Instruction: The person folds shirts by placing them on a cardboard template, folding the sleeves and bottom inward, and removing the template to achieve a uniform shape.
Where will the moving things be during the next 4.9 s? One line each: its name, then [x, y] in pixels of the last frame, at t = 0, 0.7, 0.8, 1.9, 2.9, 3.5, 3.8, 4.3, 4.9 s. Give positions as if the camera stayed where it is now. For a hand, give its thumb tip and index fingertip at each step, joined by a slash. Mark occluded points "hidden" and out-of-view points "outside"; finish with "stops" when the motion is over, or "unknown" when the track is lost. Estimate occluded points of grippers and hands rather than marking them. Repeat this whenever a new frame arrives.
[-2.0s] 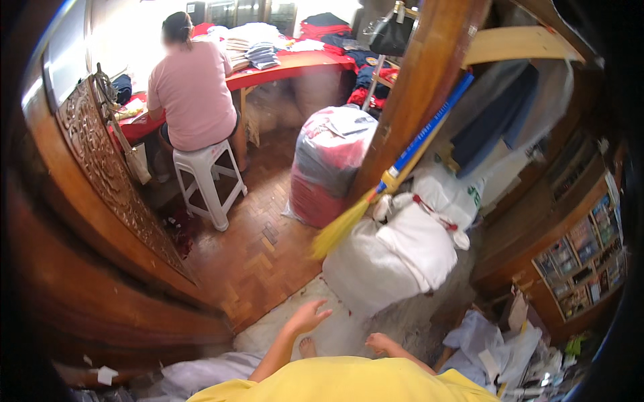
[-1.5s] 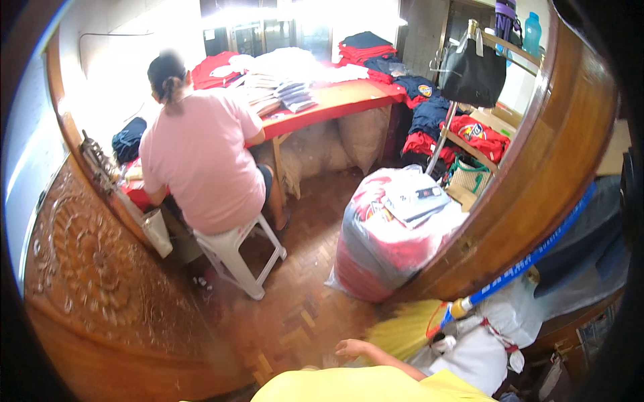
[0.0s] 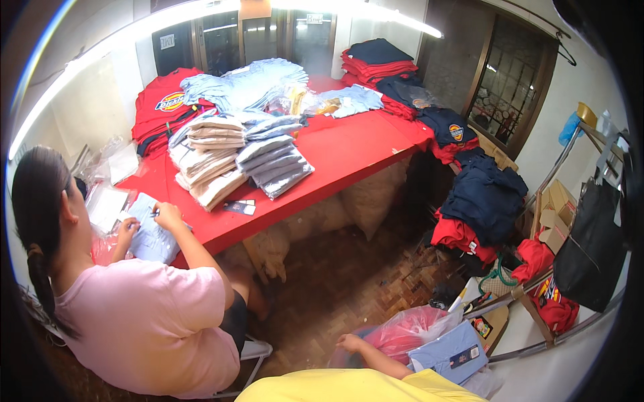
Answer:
light blue button shirt with hang tag: [351, 99] [351, 99] [351, 99] [351, 99] [353, 96] [352, 106] [361, 97] [380, 129] [414, 82]
left hand: [180, 224]/[180, 225] [186, 189]/[184, 192] [183, 189]/[181, 193] [177, 204]/[174, 209] [297, 181]/[293, 187] [351, 133]/[348, 135] [330, 108]/[326, 105] [352, 155]/[340, 157] [326, 109]/[319, 108]
right hand: [334, 347]/[336, 344] [350, 306]/[353, 302] [350, 298]/[353, 295] [394, 209]/[394, 209] [344, 120]/[343, 119] [375, 109]/[375, 107] [385, 120]/[383, 119] [365, 129]/[357, 124] [451, 95]/[447, 94]

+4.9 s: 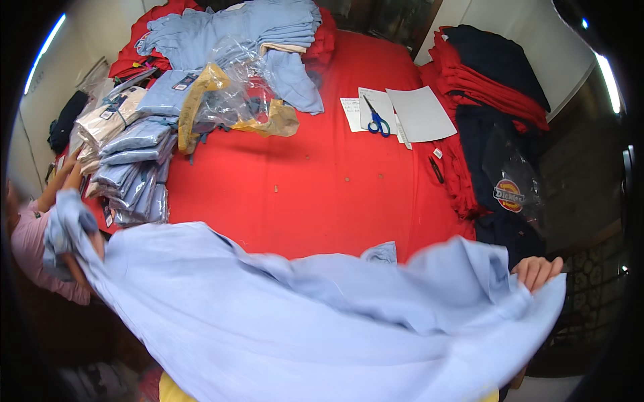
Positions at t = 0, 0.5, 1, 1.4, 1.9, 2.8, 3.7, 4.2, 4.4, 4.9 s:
light blue button shirt with hang tag: [297, 312] [348, 207] [340, 200] [338, 202] [332, 205] [333, 208] [323, 201] [311, 201] [311, 227] [321, 211]
cardboard template sheet: [421, 115] [421, 115] [421, 115] [421, 115] [421, 115] [421, 115] [430, 115] [437, 74] [264, 147] [251, 189]
left hand: [93, 188]/[103, 172] [288, 173]/[282, 159] [272, 140]/[263, 124] [262, 228]/[252, 231] [236, 256]/[241, 244] [207, 194]/[205, 183] [223, 160]/[217, 152] [211, 210]/[201, 216] [216, 239]/[208, 242] [210, 234]/[206, 228]
right hand: [546, 277]/[543, 267] [415, 193]/[418, 180] [376, 166]/[390, 154] [427, 226]/[434, 221] [428, 263]/[438, 240] [410, 202]/[411, 191] [454, 111]/[458, 107] [447, 94]/[445, 80] [312, 196]/[293, 178] [286, 229]/[263, 219]

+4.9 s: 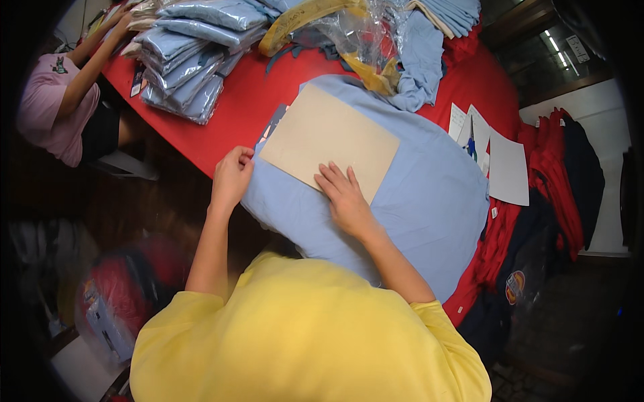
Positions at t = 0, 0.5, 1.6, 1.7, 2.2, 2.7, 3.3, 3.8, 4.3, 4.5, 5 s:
light blue button shirt with hang tag: [377, 201] [384, 191] [361, 216] [362, 210] [367, 211] [364, 213] [377, 213] [362, 205] [371, 206] stops
cardboard template sheet: [330, 144] [339, 146] [361, 194] stops
left hand: [251, 162]/[249, 151] [328, 151]/[324, 123] [302, 143]/[320, 128] [302, 144]/[320, 132] [300, 142]/[317, 131] [297, 156]/[317, 141] [299, 156]/[316, 140] [296, 152]/[316, 143] [303, 157]/[318, 147] [314, 158]/[325, 135] [314, 162]/[329, 131]
right hand: [336, 201]/[319, 177] [416, 120]/[420, 110] [382, 179]/[378, 162] [436, 185]/[433, 167] [476, 262]/[481, 254] [471, 246]/[479, 242] [482, 248]/[491, 234] [457, 235]/[472, 228] [358, 231]/[356, 215] [426, 246]/[416, 245] [412, 175]/[421, 170]

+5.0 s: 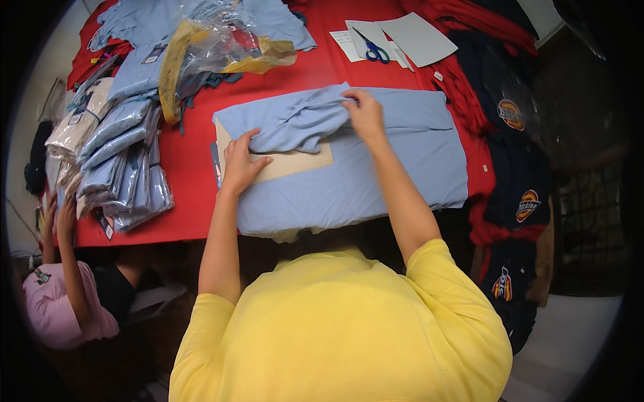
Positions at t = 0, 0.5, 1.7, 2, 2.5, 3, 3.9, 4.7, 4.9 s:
light blue button shirt with hang tag: [342, 159] [339, 160] [346, 132] [347, 132] [337, 131] [318, 124] [334, 138] [326, 123] [317, 128]
left hand: [268, 162]/[257, 132] [266, 160]/[255, 140] [247, 133]/[242, 125] [238, 134]/[232, 130] [241, 131]/[229, 130] [241, 135]/[240, 119] [320, 123]/[318, 108] [358, 122]/[355, 110] [388, 115]/[379, 117]
right hand: [343, 105]/[346, 96] [330, 246]/[340, 240] [447, 161]/[449, 159] [432, 97]/[438, 94] [425, 119]/[435, 106] [292, 55]/[277, 47] [445, 135]/[459, 132] [416, 115]/[413, 115] [403, 127]/[401, 128]

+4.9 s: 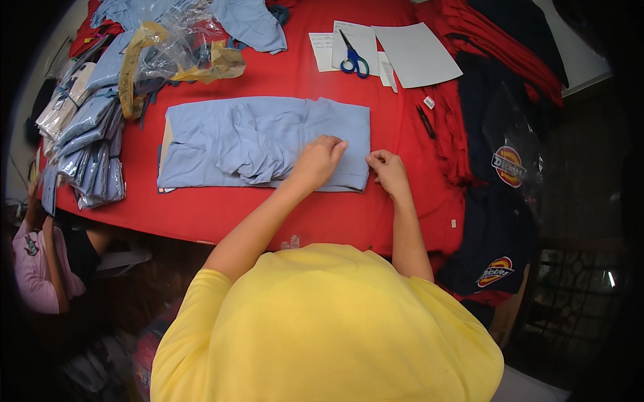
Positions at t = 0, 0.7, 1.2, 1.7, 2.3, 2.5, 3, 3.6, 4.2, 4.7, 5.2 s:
light blue button shirt with hang tag: [267, 143] [218, 139] [219, 138] [239, 146] [251, 155] [252, 158] [261, 171] [243, 142] [225, 142] [245, 141] [246, 142]
left hand: [344, 144]/[337, 142] [180, 138]/[166, 139] [173, 133]/[164, 137] [189, 151]/[178, 146] [235, 136]/[232, 125] [297, 122]/[297, 110] [278, 109]/[284, 107] [210, 168]/[195, 158] [185, 98]/[196, 100] [206, 180]/[198, 188] [234, 189]/[232, 166]
right hand: [369, 156]/[369, 157] [314, 158]/[305, 155] [258, 152]/[264, 156] [283, 161]/[295, 161] [278, 133]/[286, 115] [276, 147]/[285, 139] [268, 156]/[270, 143] [242, 143]/[236, 114] [250, 113]/[244, 103] [269, 196]/[258, 185] [250, 133]/[252, 103]

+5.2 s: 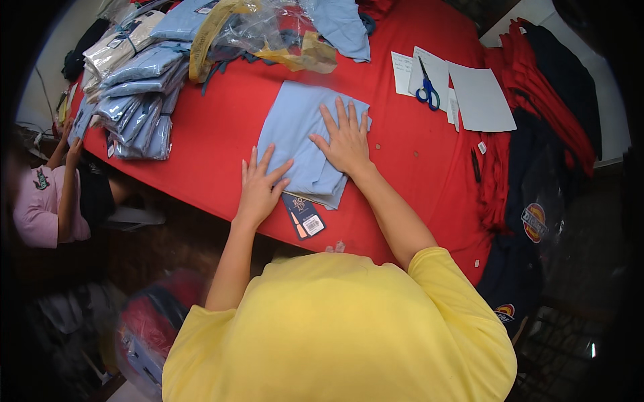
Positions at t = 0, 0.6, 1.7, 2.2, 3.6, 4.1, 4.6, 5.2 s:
light blue button shirt with hang tag: [310, 141] [308, 144] [307, 139] [298, 139] [326, 169] [316, 170] stops
left hand: [286, 183]/[289, 160] [332, 163]/[330, 135] [252, 167]/[237, 163] [263, 166]/[249, 152] [310, 109]/[308, 104] [298, 109]/[299, 107] [305, 112]/[307, 105] [296, 104]/[300, 94]
right hand: [315, 133]/[325, 104] [373, 139]/[376, 126] [314, 208]/[313, 185] [348, 189]/[335, 177] [369, 125]/[364, 123] [339, 117]/[340, 110] [366, 130]/[365, 129] [366, 128]/[363, 127]

